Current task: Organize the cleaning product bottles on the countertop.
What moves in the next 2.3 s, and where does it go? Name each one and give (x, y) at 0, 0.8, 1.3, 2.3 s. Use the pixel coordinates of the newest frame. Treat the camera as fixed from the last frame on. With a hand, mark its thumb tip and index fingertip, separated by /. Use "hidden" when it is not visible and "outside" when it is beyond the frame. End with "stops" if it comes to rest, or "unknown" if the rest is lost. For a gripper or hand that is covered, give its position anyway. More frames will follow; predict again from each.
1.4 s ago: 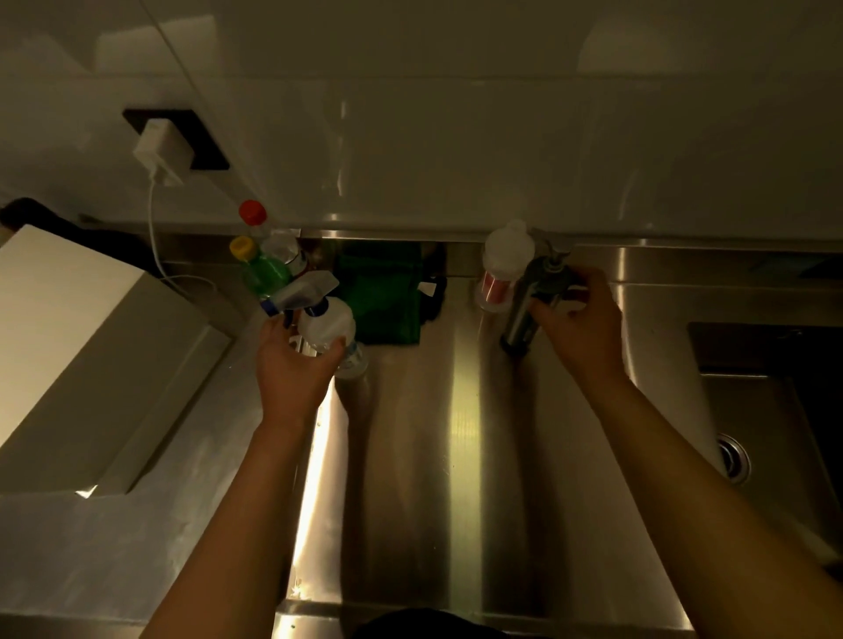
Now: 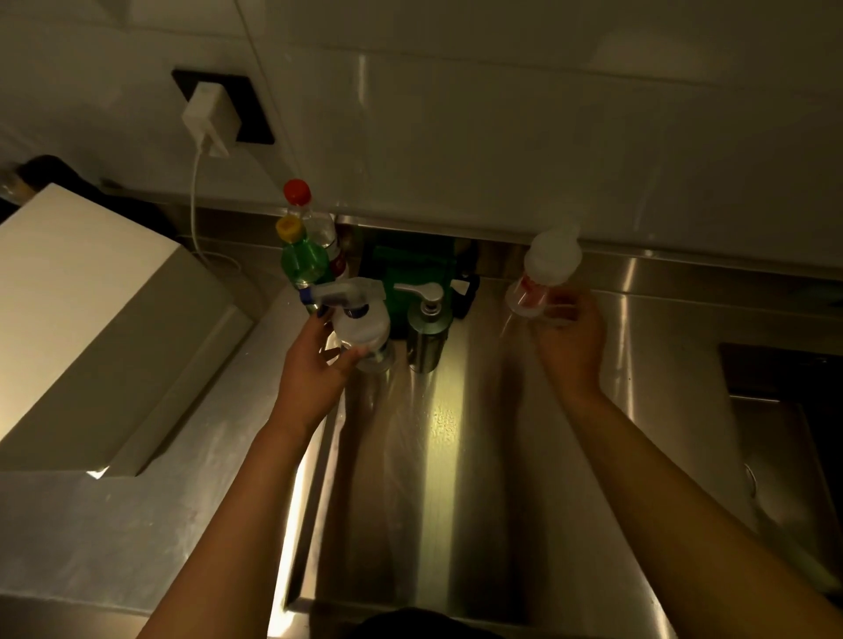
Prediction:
white plastic bottle with red label: (544, 273) (532, 294) (473, 377) (347, 388)
left hand: (372, 337)/(341, 291) (365, 349)/(334, 298) (396, 413)/(379, 368) (371, 409)/(324, 372)
right hand: (533, 314)/(551, 292) (520, 292)/(555, 258) (455, 394)/(484, 339) (501, 436)/(494, 405)

